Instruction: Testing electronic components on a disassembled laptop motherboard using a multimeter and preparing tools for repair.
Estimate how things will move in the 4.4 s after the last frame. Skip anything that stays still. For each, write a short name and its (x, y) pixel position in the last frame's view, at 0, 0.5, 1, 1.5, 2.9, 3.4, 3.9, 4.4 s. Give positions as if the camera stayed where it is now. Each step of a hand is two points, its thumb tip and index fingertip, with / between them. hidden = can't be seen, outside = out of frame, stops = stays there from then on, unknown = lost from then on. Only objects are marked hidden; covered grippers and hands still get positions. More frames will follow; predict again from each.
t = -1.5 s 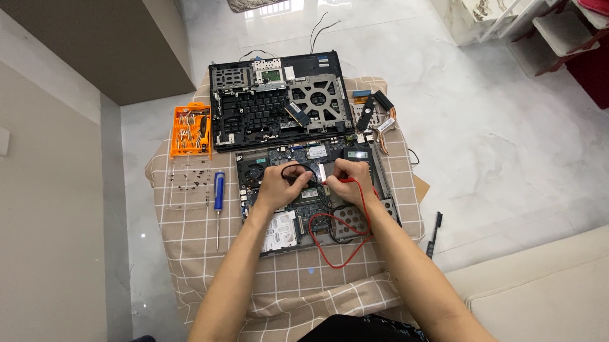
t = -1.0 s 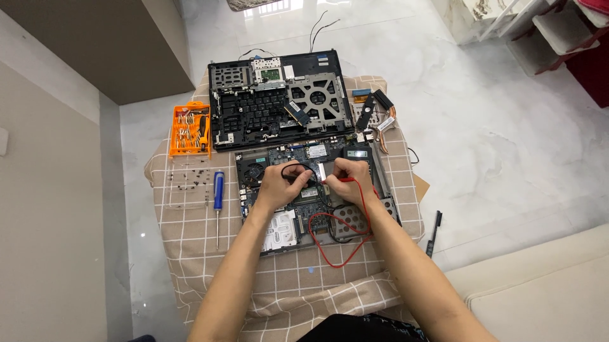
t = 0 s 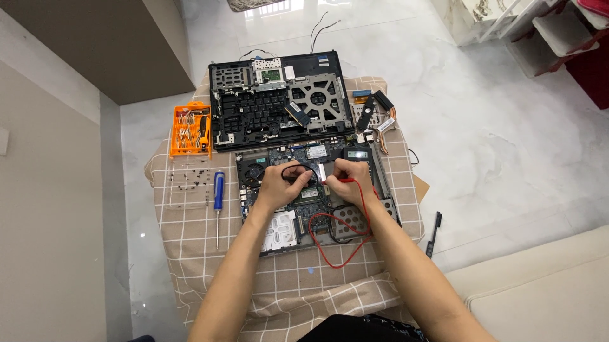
red multimeter probe: (333, 181) (332, 181) (332, 182) (332, 182) (339, 183) (339, 183) (341, 187) (341, 193)
black multimeter probe: (292, 178) (292, 178) (292, 177) (291, 177) (298, 180) (297, 180) (312, 188) (307, 201)
left hand: (312, 172)/(307, 181) (312, 173)/(305, 181) (311, 172)/(306, 181) (311, 171)/(306, 181) (316, 180)/(310, 185) (316, 179)/(309, 184) (325, 193)/(319, 194) (318, 201)/(320, 195)

